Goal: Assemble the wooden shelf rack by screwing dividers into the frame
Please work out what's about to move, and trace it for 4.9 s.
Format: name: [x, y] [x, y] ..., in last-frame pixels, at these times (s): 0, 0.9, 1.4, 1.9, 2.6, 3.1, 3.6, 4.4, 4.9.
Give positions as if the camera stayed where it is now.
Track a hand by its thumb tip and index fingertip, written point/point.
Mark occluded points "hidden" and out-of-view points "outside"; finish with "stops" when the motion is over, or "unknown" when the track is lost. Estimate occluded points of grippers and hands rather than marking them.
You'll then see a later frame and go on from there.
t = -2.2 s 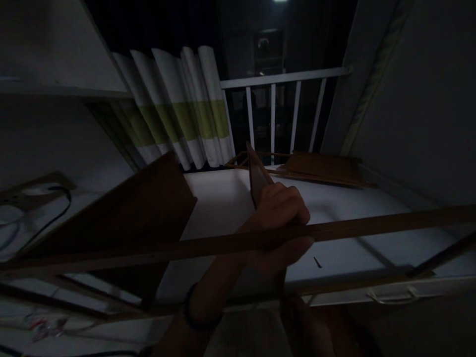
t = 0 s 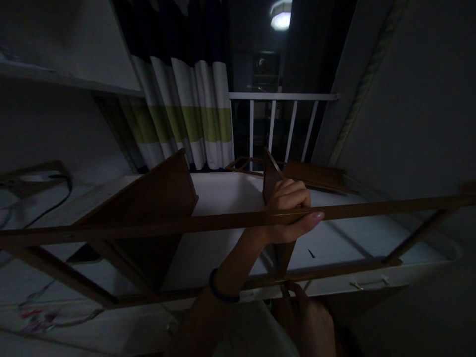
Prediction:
wooden rack frame with attached shelf: [237, 220] [237, 220] [237, 220] [236, 222] [238, 231] stops
left hand: [324, 217]/[302, 217] [325, 217]/[303, 218] [325, 216]/[302, 219] [324, 216]/[303, 222] [336, 229]/[309, 233] [335, 229]/[311, 230] [334, 228]/[307, 230] stops
right hand: [285, 297]/[283, 289] [286, 298]/[285, 287] [288, 299]/[287, 282] [286, 294]/[283, 287] [287, 306]/[286, 297] [289, 308]/[287, 295] [287, 309]/[285, 297] [287, 307]/[280, 301] [288, 311]/[287, 300]

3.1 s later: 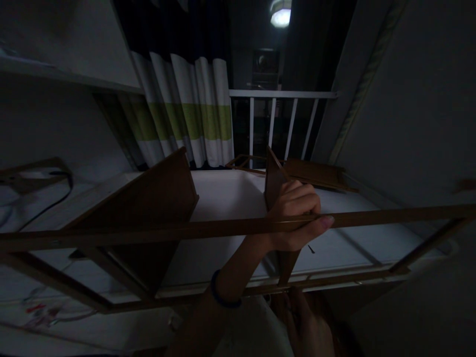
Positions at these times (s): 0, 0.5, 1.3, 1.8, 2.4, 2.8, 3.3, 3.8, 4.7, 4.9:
right hand: [288, 301]/[286, 290] [286, 303]/[284, 291] [287, 300]/[279, 295] [288, 304]/[286, 294] [291, 301]/[283, 291] [290, 308]/[283, 291] [286, 302]/[276, 295] [288, 304]/[282, 290] stops

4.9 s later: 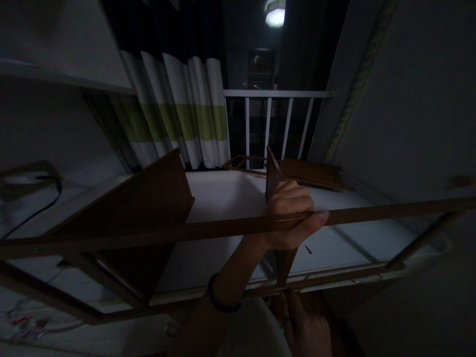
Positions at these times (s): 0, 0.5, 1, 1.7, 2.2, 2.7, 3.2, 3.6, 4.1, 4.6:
right hand: [290, 309]/[283, 292] [288, 305]/[287, 292] [289, 302]/[288, 295] [291, 315]/[285, 314] unknown

